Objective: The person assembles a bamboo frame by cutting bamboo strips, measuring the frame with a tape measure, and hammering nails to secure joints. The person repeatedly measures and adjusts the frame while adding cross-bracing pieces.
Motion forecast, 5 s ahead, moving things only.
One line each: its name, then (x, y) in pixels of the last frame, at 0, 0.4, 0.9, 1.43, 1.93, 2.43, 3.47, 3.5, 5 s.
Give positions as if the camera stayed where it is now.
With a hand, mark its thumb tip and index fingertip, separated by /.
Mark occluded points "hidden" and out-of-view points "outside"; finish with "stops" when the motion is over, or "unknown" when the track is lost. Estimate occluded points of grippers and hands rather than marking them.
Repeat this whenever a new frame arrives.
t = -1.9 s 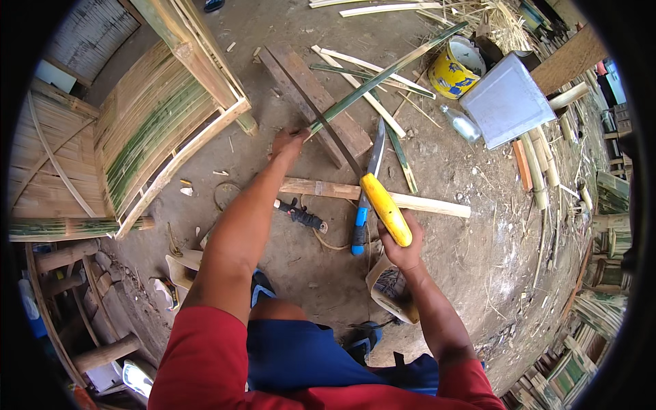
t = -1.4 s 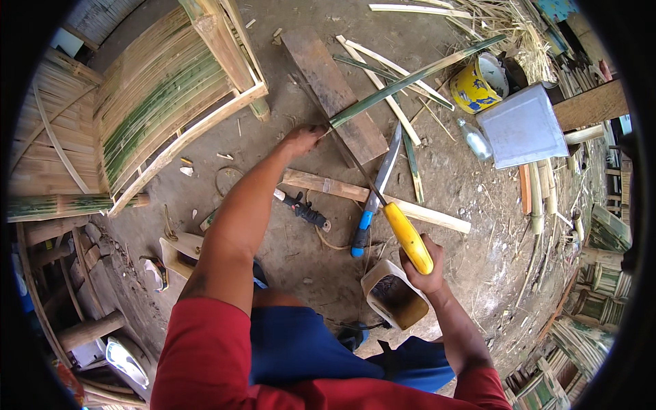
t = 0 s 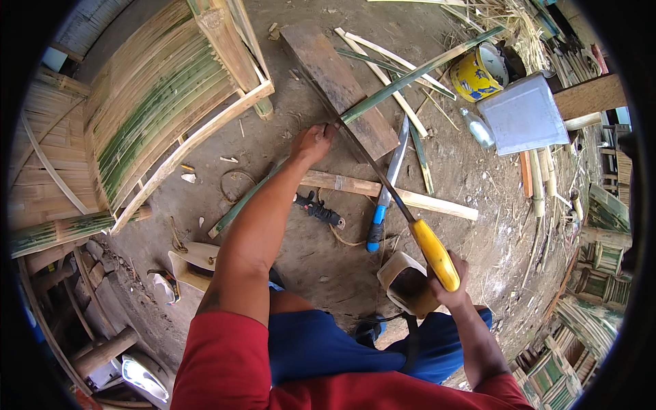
hand saw with yellow handle: (392, 191) (364, 148) (425, 123) (404, 107) stops
long green bamboo strip: (275, 174) (276, 180) (216, 174) (163, 184) (180, 156) (172, 155) (172, 155) (172, 155) (163, 158)
green bamboo offcut: (420, 72) (399, 120) stops
claw hammer: (316, 209) (316, 209) (316, 209) (292, 199) (294, 198) (223, 179) (277, 170) (278, 163) (210, 96)
left hand: (334, 126)/(327, 134) (334, 127)/(324, 133) (299, 143)/(294, 126) (221, 156)/(224, 129) (236, 112)/(237, 91) (161, 252)/(163, 248) (172, 206)/(175, 201) (175, 181)/(177, 176) (216, 96)/(222, 70)
right hand: (429, 272)/(428, 263) (392, 210)/(398, 204) (413, 214)/(420, 209) (326, 219)/(323, 203) (315, 211)/(319, 200) (228, 195)/(240, 197) (273, 184)/(280, 185) (276, 179)/(282, 178) (253, 140)/(217, 91)

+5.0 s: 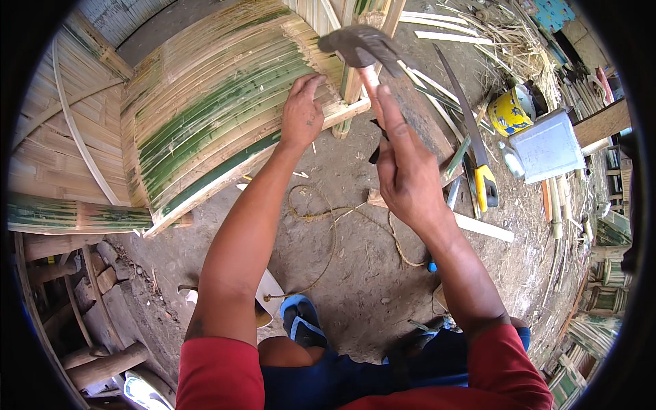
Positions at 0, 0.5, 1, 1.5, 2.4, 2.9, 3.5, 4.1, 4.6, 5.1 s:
long green bamboo strip: (246, 155) (232, 174) (232, 174) (232, 174) (251, 153) (244, 153) stops
claw hammer: (373, 92) (361, 115) (319, 149) (374, 155) (363, 119) (375, 109) (367, 97) (368, 95) (372, 92) (307, 158)
left hand: (311, 102)/(322, 77) (237, 245)/(242, 247) (259, 295)/(257, 291) (241, 204)/(237, 198) (264, 152)/(264, 148) (337, 98)/(334, 93) (336, 101)/(335, 97) (322, 102)/(326, 84) (317, 104)/(322, 78) (247, 269)/(250, 270)
right hand: (383, 148)/(381, 90) (376, 149)/(368, 102) (314, 177)/(324, 153) (369, 179)/(377, 160) (373, 153)/(369, 117) (385, 150)/(384, 107) (383, 141)/(376, 97) (386, 144)/(377, 96) (380, 137)/(370, 91) (326, 182)/(309, 140)

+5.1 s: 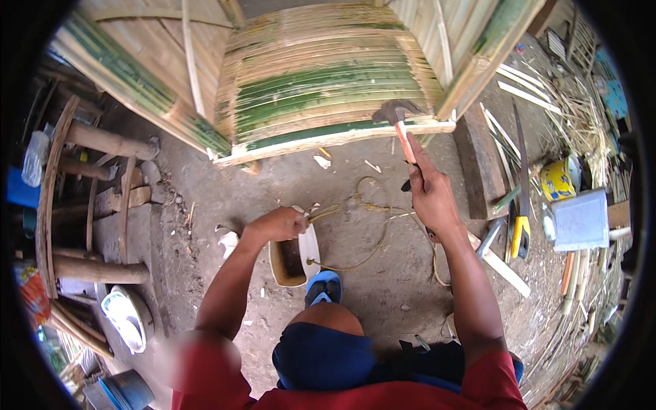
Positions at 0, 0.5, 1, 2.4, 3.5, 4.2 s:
claw hammer: (406, 146) (393, 175) (408, 169) (392, 127) (415, 108) (389, 133)
left hand: (300, 229)/(301, 232) (307, 258)/(305, 258) (301, 206)/(299, 202) (369, 125)/(367, 120) (298, 257)/(298, 253) (299, 250)/(300, 246)
right hand: (413, 170)/(412, 132) (399, 194)/(397, 162) (414, 191)/(414, 158) (408, 168)/(402, 122) (417, 148)/(420, 106) (401, 163)/(393, 125)

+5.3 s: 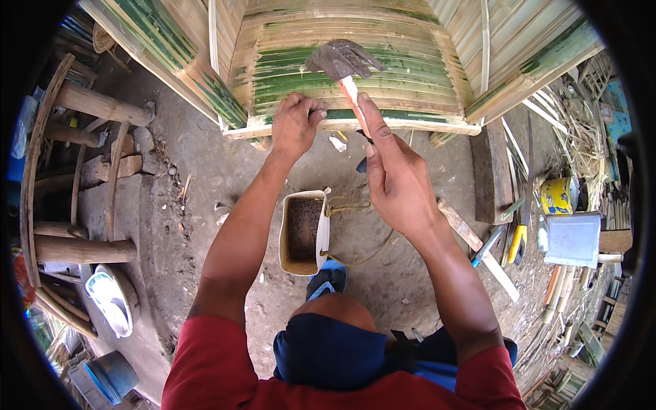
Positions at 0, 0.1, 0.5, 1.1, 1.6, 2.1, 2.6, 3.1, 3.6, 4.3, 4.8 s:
claw hammer: (356, 102) (351, 109) (345, 114) (364, 113) (347, 118) (313, 126) (294, 131) (264, 119) (268, 133) (258, 120) (360, 166)
left hand: (322, 114)/(321, 109) (322, 115)/(321, 110) (321, 115)/(321, 108) (303, 246)/(304, 245) (309, 253)/(307, 253) (296, 218)/(293, 214) (252, 123)/(251, 119) (254, 123)/(251, 120) (254, 158)/(250, 151) (259, 179)/(260, 176) (275, 170)/(278, 166)
right hand: (372, 158)/(368, 104) (367, 150)/(358, 102) (366, 153)/(355, 99) (364, 156)/(358, 107) (362, 159)/(355, 116) (334, 164)/(321, 122) (311, 163)/(298, 123) (292, 157)/(272, 117) (288, 169)/(265, 125) (284, 158)/(268, 116) (374, 189)/(377, 173)

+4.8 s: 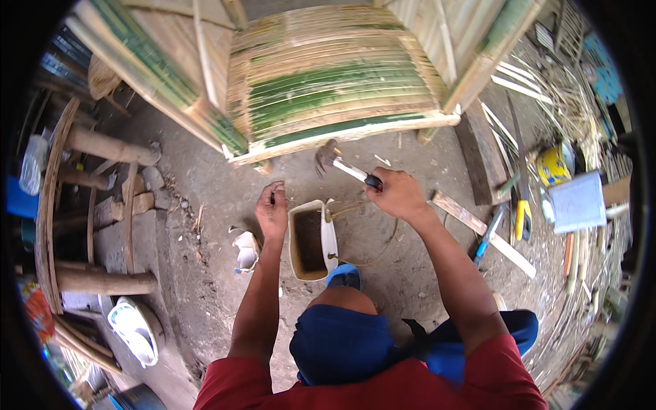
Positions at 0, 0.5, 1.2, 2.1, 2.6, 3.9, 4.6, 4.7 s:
claw hammer: (354, 171) (440, 242) (450, 250) stops
bamboo frame with slatted panels: (326, 72) (326, 72) (326, 72) (326, 72) outside (328, 29) outside (306, 1)
left hand: (279, 188)/(282, 184) (383, 173)/(383, 171) (380, 167)/(381, 168) unknown
right hand: (369, 189)/(370, 175) (449, 254)/(452, 245) (478, 186)/(472, 183) unknown

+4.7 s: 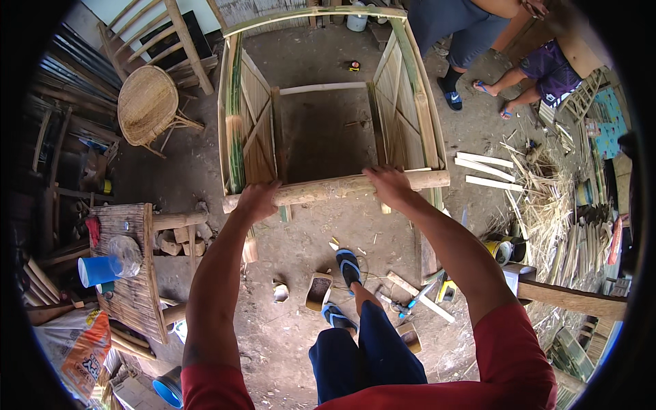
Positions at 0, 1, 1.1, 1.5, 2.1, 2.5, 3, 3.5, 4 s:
bamboo frame with slatted panels: (330, 125) (347, 135) (347, 138) (349, 136) (344, 138) stops
black and yellow tape measure: (354, 66) (354, 66) (354, 66) (354, 66) (354, 66) (354, 66) (354, 66) (272, 25) (191, 72)
left hand: (278, 204)/(284, 179) (215, 199)/(218, 194) (202, 210)/(205, 208) (167, 198)/(171, 196) (221, 58)/(226, 62) (285, 34)/(289, 39) (306, 43)/(307, 47) (268, 10)/(276, 9) (202, 67)/(214, 64)
right hand: (380, 187)/(369, 171) (237, 164)/(260, 147) (238, 161)/(265, 141) (248, 165)/(271, 148) (250, 37)/(252, 43) (299, 34)/(300, 39) (346, 67)/(359, 67) (282, 20)/(275, 37) (207, 43)/(240, 60)

